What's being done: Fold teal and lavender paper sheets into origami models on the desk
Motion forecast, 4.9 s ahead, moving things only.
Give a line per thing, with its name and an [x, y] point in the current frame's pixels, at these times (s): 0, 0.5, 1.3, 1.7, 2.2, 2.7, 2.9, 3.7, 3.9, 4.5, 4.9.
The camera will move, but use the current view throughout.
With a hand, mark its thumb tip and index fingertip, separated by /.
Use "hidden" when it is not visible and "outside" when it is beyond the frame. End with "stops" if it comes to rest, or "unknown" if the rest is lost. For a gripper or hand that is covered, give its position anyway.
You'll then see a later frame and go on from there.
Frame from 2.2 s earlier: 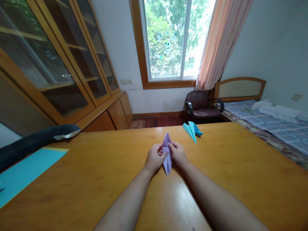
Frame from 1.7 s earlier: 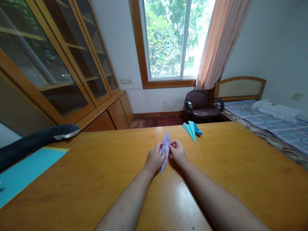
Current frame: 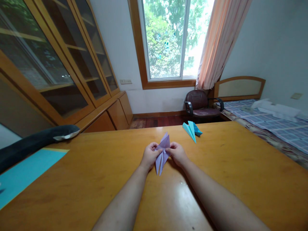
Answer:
left hand: [164, 150]/[160, 148] [164, 151]/[163, 148] [164, 151]/[162, 147] [160, 148]/[161, 148] [164, 154]/[164, 149] [162, 146]/[161, 145] [162, 147]/[162, 143] [162, 147]/[159, 141] [165, 150]/[162, 143] [159, 153]/[158, 140] [156, 151]/[158, 150]
right hand: [166, 150]/[169, 149] [165, 150]/[169, 149] [167, 148]/[167, 145] [168, 148]/[165, 148] [166, 150]/[166, 147] [166, 146]/[167, 147] [168, 144]/[170, 143] [167, 145]/[165, 145] [167, 144]/[163, 144] [168, 142]/[165, 145] [168, 142]/[166, 146]

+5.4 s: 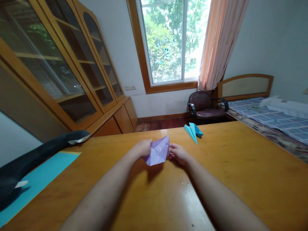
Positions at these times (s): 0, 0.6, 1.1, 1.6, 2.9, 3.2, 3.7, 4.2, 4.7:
lavender origami paper: [158, 151] [144, 155] [150, 160] [150, 161] [117, 156] stops
light teal origami paper: [192, 132] [192, 132] [192, 132] [192, 132] [173, 133] [158, 137] [163, 138] [167, 139] [166, 139]
left hand: [152, 150]/[153, 148] [143, 152]/[143, 154] [150, 170]/[158, 158] [162, 166]/[160, 153] [152, 142]/[152, 142] [165, 144]/[162, 146] [166, 145]/[165, 146] [170, 148]/[169, 145] [163, 143]/[163, 144]
right hand: [167, 151]/[166, 149] [171, 148]/[169, 145] [172, 148]/[170, 145] [161, 162]/[156, 161] [179, 144]/[176, 139] [166, 150]/[165, 148] [169, 148]/[170, 148] [170, 145]/[172, 150] [174, 142]/[175, 145]

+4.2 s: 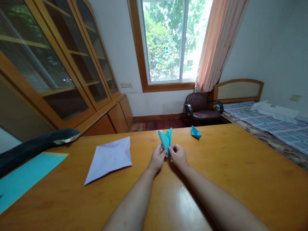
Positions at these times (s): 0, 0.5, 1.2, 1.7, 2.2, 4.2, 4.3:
light teal origami paper: [166, 141] [165, 140] [166, 145] [166, 152] [164, 152] [164, 148] [165, 149]
left hand: [169, 150]/[167, 146] [162, 145]/[162, 146] [161, 151]/[157, 141] [153, 156]/[155, 155] [149, 162]/[150, 165] [160, 162]/[166, 158] [160, 165]/[166, 160]
right hand: [169, 147]/[171, 152] [174, 144]/[174, 147] [176, 150]/[175, 137] [180, 152]/[177, 152] [180, 155]/[179, 157] [176, 154]/[174, 155] [176, 155]/[174, 156]

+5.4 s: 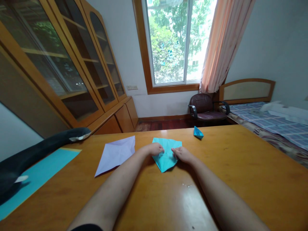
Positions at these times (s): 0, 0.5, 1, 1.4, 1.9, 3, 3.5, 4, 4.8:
light teal origami paper: [167, 153] [165, 155] [162, 152] [123, 139] hidden [114, 149] stops
blue origami boat: [198, 133] [198, 133] [198, 133] [198, 133] [198, 133] [198, 133] [199, 130] [185, 131] [165, 149]
left hand: [163, 152]/[163, 155] [154, 166]/[159, 162] [151, 154]/[154, 148] [115, 144]/[115, 140] unknown
right hand: [171, 149]/[175, 159] [177, 165]/[173, 163] [170, 159]/[168, 158] [170, 153]/[168, 149] [173, 151]/[171, 148] [195, 143]/[196, 134] [192, 138]/[191, 132] [185, 141]/[183, 140] [170, 151]/[170, 146]

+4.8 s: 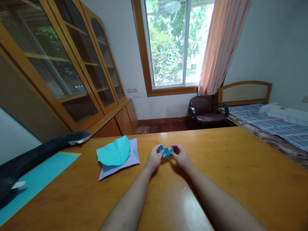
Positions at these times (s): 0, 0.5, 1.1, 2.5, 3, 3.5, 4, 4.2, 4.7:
left hand: [165, 149]/[164, 145] [167, 154]/[166, 147] [169, 153]/[169, 150] [167, 156]/[170, 149] [168, 155]/[167, 150] [166, 155]/[167, 150] [167, 153]/[160, 144] [167, 155]/[168, 149] [164, 155]/[167, 152]
right hand: [171, 153]/[170, 149] [169, 155]/[169, 149] [172, 153]/[173, 142] [172, 156]/[166, 150] [170, 155]/[169, 149] [172, 156]/[166, 152] [169, 157]/[165, 155] [168, 156]/[165, 154] [172, 154]/[167, 149]

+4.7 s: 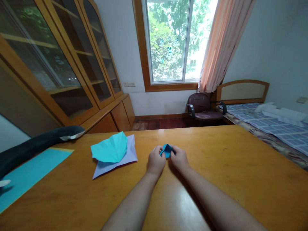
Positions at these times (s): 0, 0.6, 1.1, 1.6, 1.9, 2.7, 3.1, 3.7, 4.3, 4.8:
left hand: [163, 153]/[166, 149] [165, 153]/[163, 149] [164, 148]/[162, 145] [162, 148]/[162, 146] [161, 150]/[164, 148] [164, 153]/[165, 150] [166, 152]/[164, 149] [165, 149]/[168, 150] [165, 155]/[166, 152] [167, 155]/[165, 156]
right hand: [171, 152]/[166, 146] [172, 154]/[170, 149] [169, 151]/[167, 151] [174, 150]/[170, 147] [174, 152]/[170, 150] [172, 156]/[166, 151] [172, 155]/[167, 149] [170, 154]/[166, 145] [174, 144]/[170, 147] [172, 146]/[169, 150]

